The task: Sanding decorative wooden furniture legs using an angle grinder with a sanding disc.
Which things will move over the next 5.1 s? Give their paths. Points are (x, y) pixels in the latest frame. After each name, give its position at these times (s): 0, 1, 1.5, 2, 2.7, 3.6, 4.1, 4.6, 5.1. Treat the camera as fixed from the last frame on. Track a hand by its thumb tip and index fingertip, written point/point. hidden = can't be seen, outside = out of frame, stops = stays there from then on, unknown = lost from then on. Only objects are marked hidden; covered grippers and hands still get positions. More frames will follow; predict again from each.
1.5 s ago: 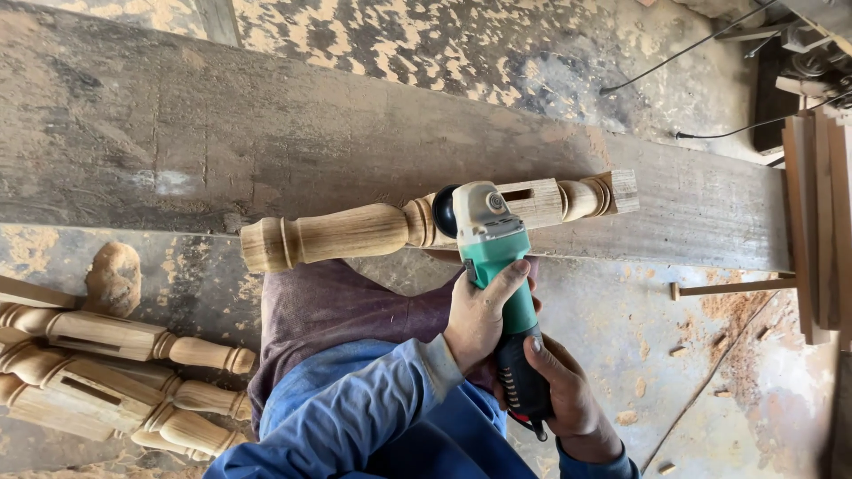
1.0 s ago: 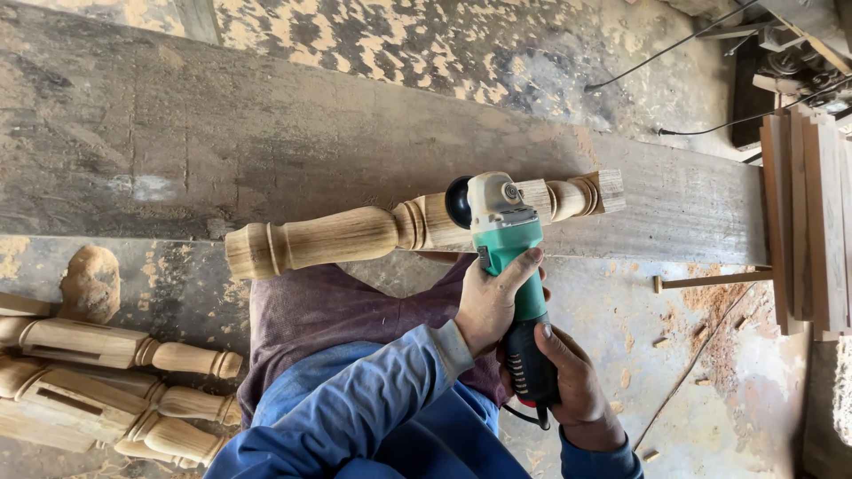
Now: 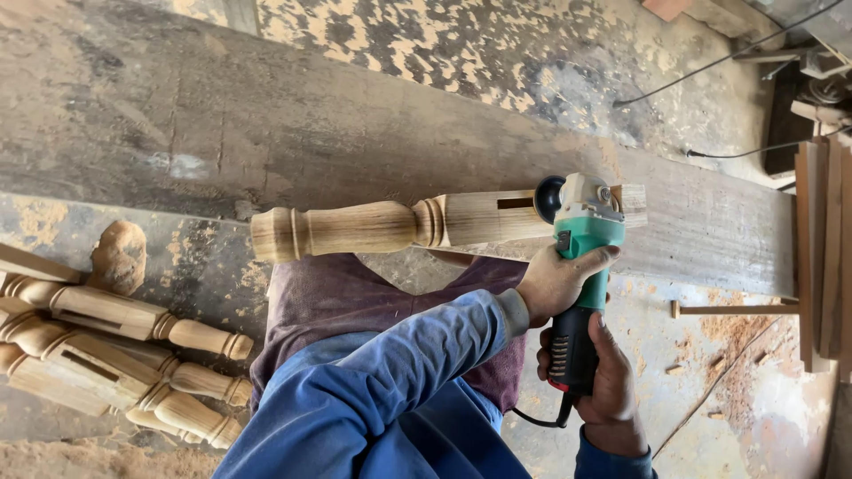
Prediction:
green and black angle grinder: (580, 282) (509, 288) (508, 306) (527, 324) (531, 324) (533, 311) (581, 316) (510, 347) (514, 354)
left hand: (613, 252)/(606, 267) (526, 253)/(528, 263) (523, 275)/(526, 283) (549, 300)/(549, 307) (548, 295)/(549, 303) (549, 284)/(548, 281) (606, 279)/(610, 287) (523, 318)/(529, 323) (527, 326)/(534, 335)
right hand: (604, 318)/(558, 319) (537, 322)/(498, 339) (537, 346)/(496, 360) (554, 371)/(512, 379) (551, 370)/(516, 376) (558, 368)/(521, 361) (597, 361)/(557, 357) (539, 398)/(505, 387) (541, 409)/(510, 394)

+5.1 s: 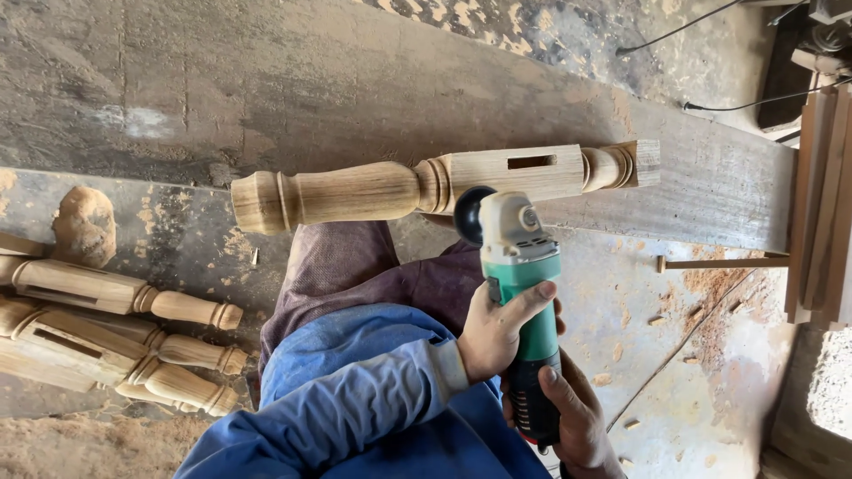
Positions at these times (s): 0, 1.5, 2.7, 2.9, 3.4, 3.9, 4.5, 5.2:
green and black angle grinder: (527, 311) (528, 261) (582, 269) (553, 274) (544, 273) (566, 268) (535, 269) (599, 250)
left hand: (546, 284)/(551, 293) (543, 221)/(551, 232) (617, 232)/(610, 253) (584, 241)/(582, 256) (560, 232)/(564, 242) (597, 230)/(593, 246) (553, 230)/(557, 234) (636, 208)/(627, 228)
right hand: (552, 365)/(516, 350) (551, 308)/(515, 304) (595, 314)/(554, 314) (566, 321)/(528, 322) (555, 324)/(519, 315) (575, 314)/(538, 311) (548, 320)/(512, 309) (612, 292)/(569, 289)

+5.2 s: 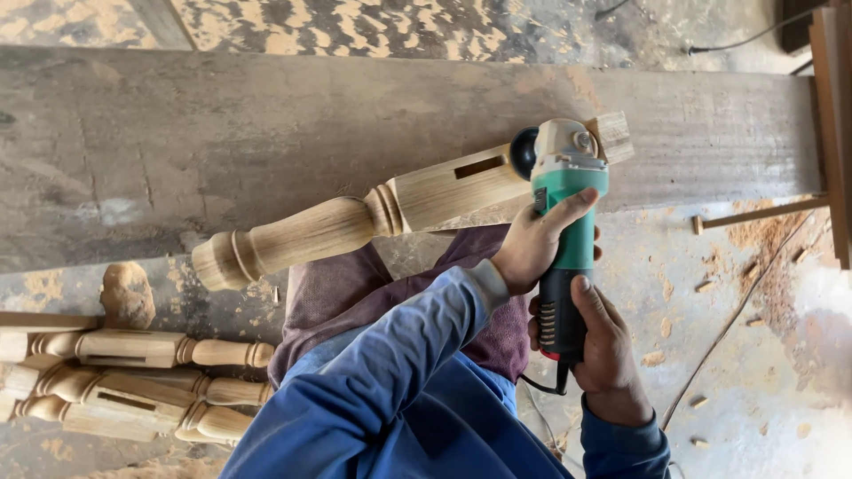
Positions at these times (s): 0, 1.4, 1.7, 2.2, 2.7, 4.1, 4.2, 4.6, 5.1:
green and black angle grinder: (566, 239) (479, 259) (515, 254) (561, 246) (476, 277) (488, 302) (505, 299) (540, 280) (482, 299)
left hand: (586, 192)/(591, 211) (466, 220)/(495, 233) (515, 207)/(529, 220) (579, 204)/(585, 224) (474, 244)/(494, 249) (484, 269)/(503, 270) (507, 264)/(522, 266) (559, 242)/(563, 251) (474, 267)/(494, 262)
right hand: (588, 280)/(549, 283) (512, 300)/(485, 311) (545, 292)/(512, 299) (581, 289)/(543, 295) (508, 321)/(481, 322) (516, 349)/(490, 344) (534, 347)/(505, 344) (556, 324)/(526, 324) (508, 353)/(485, 334)

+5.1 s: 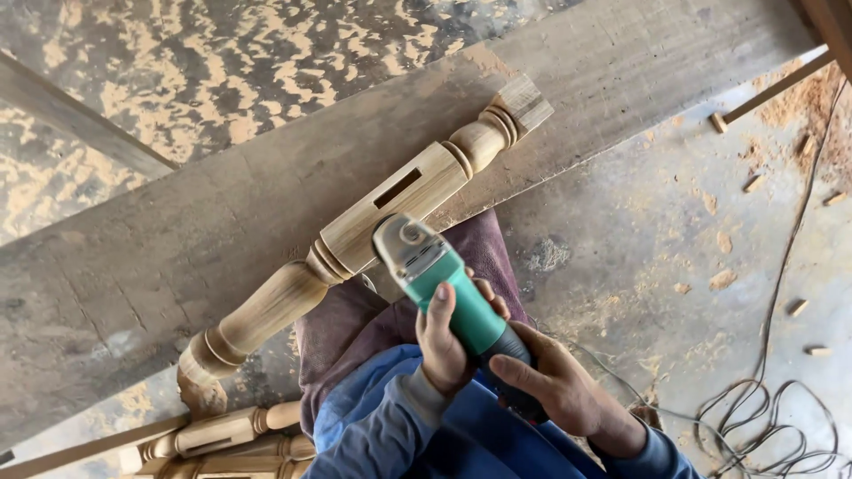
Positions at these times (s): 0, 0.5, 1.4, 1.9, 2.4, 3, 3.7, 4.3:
green and black angle grinder: (461, 310) (500, 279) (554, 302) (634, 320) (600, 331) (527, 298) (469, 317) (510, 291)
turned wooden furniture leg: (365, 233) (365, 233) (365, 233) (400, 210) (386, 218) (374, 228) stops
left hand: (436, 285)/(465, 270) (494, 246)/(519, 245) (560, 278)/(572, 278) (415, 243)/(371, 181) (418, 265)/(405, 245) (526, 269)/(539, 267) (464, 291)/(482, 290) (512, 262)/(528, 265)
right hand: (496, 358)/(483, 339) (524, 328)/(509, 319) (561, 347)/(540, 332) (615, 366)/(595, 315) (586, 368)/(569, 334) (548, 296)/(523, 295) (484, 319)/(464, 301) (533, 286)/(508, 291)

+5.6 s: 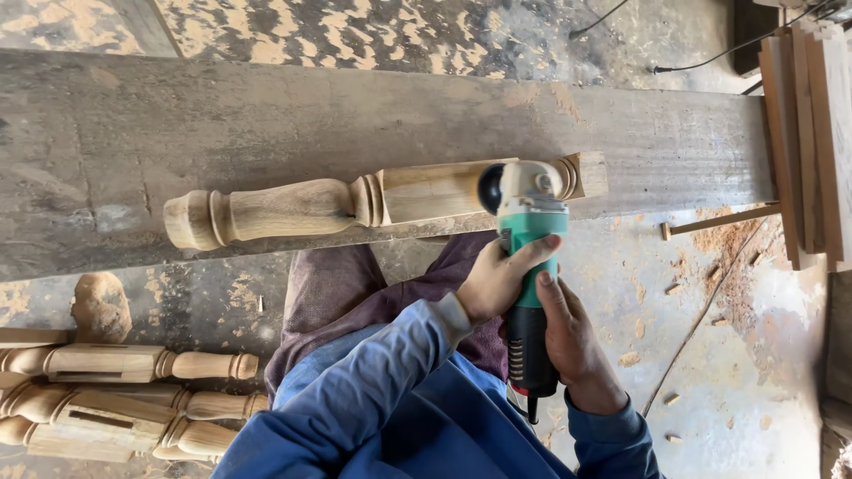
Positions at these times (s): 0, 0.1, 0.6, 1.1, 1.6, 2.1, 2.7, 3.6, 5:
green and black angle grinder: (531, 274) (510, 274) (482, 261) (554, 254) (465, 265) (516, 249) (521, 245) (528, 268) (493, 280)
left hand: (550, 242)/(552, 254) (525, 243)/(533, 254) (485, 228)/(499, 232) (571, 218)/(572, 229) (463, 229)/(478, 238) (527, 208)/(535, 230) (527, 201)/(529, 230) (535, 231)/(537, 255) (492, 243)/(498, 252)
right hand: (550, 274)/(517, 278) (527, 273)/(499, 268) (497, 267)/(472, 261) (569, 249)/(536, 261) (492, 298)/(465, 260) (521, 289)/(508, 255) (530, 282)/(522, 254) (540, 309)/(530, 280) (513, 312)/(488, 298)

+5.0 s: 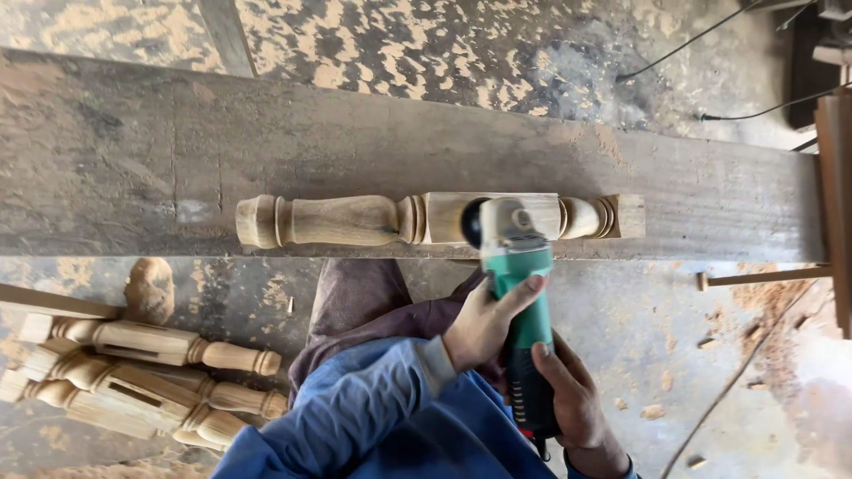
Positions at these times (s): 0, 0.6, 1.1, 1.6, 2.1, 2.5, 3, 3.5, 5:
green and black angle grinder: (524, 313) (667, 370) (694, 385) (626, 355) (582, 329) (587, 303) (574, 272) (584, 299) (603, 277)
turned wooden furniture leg: (441, 218) (437, 249) (407, 234) (325, 214) (311, 228) (319, 232) (319, 230) stops
left hand: (527, 277)/(532, 286) (406, 271)/(408, 242) (368, 256)/(374, 215) (366, 257)/(349, 161) (424, 250)/(403, 184) stops
right hand: (541, 347)/(517, 330) (638, 444)/(619, 374) (670, 447)/(658, 377) (594, 395)/(598, 349) (580, 322)/(563, 307) (590, 290)/(572, 282) (577, 256)/(560, 255) (587, 284)/(570, 279) (609, 259)/(590, 260)

